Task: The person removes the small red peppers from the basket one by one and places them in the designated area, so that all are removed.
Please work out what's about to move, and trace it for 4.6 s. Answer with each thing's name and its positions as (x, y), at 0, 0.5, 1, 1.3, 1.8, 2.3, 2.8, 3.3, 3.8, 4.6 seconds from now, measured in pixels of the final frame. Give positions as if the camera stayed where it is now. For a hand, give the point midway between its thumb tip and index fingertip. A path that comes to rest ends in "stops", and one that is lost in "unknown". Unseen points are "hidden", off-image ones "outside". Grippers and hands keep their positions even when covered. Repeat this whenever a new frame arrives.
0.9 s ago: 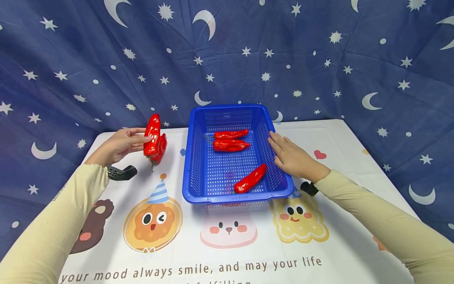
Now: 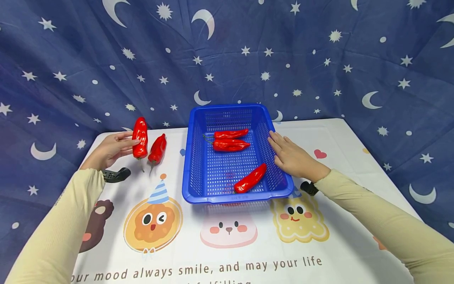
red pepper: (140, 138) (140, 140) (139, 143) (140, 144) (139, 144) (140, 148) (143, 149) stops
left hand: (138, 136) (137, 138) (138, 142) (138, 142) (136, 143) (136, 146) (139, 147) (140, 148) stops

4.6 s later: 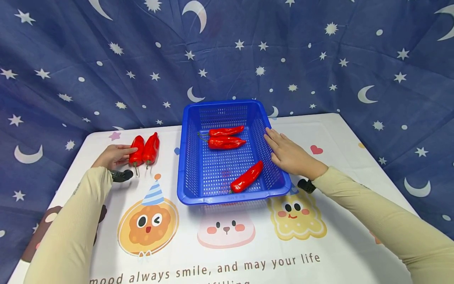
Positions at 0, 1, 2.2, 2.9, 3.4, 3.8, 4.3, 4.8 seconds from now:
left hand: (135, 149) (132, 148) (127, 148) (121, 149) (120, 148) (122, 146) (123, 145) (126, 145)

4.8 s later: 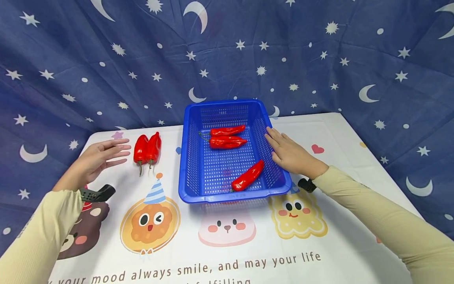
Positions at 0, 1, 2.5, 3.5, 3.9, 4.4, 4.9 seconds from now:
left hand: (128, 144) (141, 145) (172, 144) (185, 141) (194, 141) (204, 143) (210, 144)

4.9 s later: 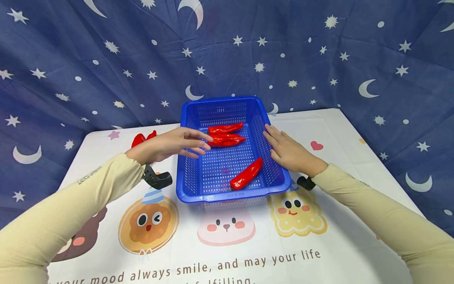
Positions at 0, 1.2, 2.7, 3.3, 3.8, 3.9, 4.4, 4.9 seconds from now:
left hand: (208, 143) (223, 146) (245, 152) (250, 155) (249, 159) (249, 160) (248, 164) (248, 165)

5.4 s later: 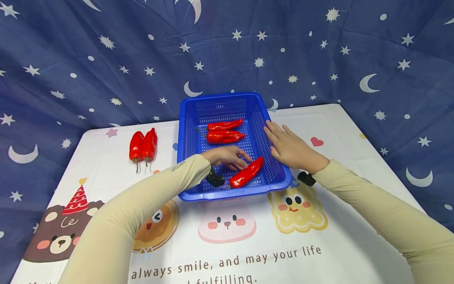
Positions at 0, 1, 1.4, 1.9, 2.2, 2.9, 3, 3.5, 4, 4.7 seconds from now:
left hand: (248, 165) (249, 166) (248, 169) (248, 170) (247, 171) (248, 174) (248, 175) (246, 179) (246, 180) (248, 164)

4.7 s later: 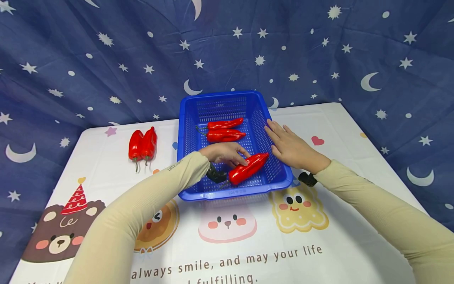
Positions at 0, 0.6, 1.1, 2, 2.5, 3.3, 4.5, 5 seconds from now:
red pepper: (248, 169) (247, 146) (246, 142) (246, 140) (247, 135) (236, 122) (194, 121) (167, 119)
left hand: (248, 163) (244, 141) (243, 138) (242, 136) (242, 131) (230, 119) (187, 118) (161, 116)

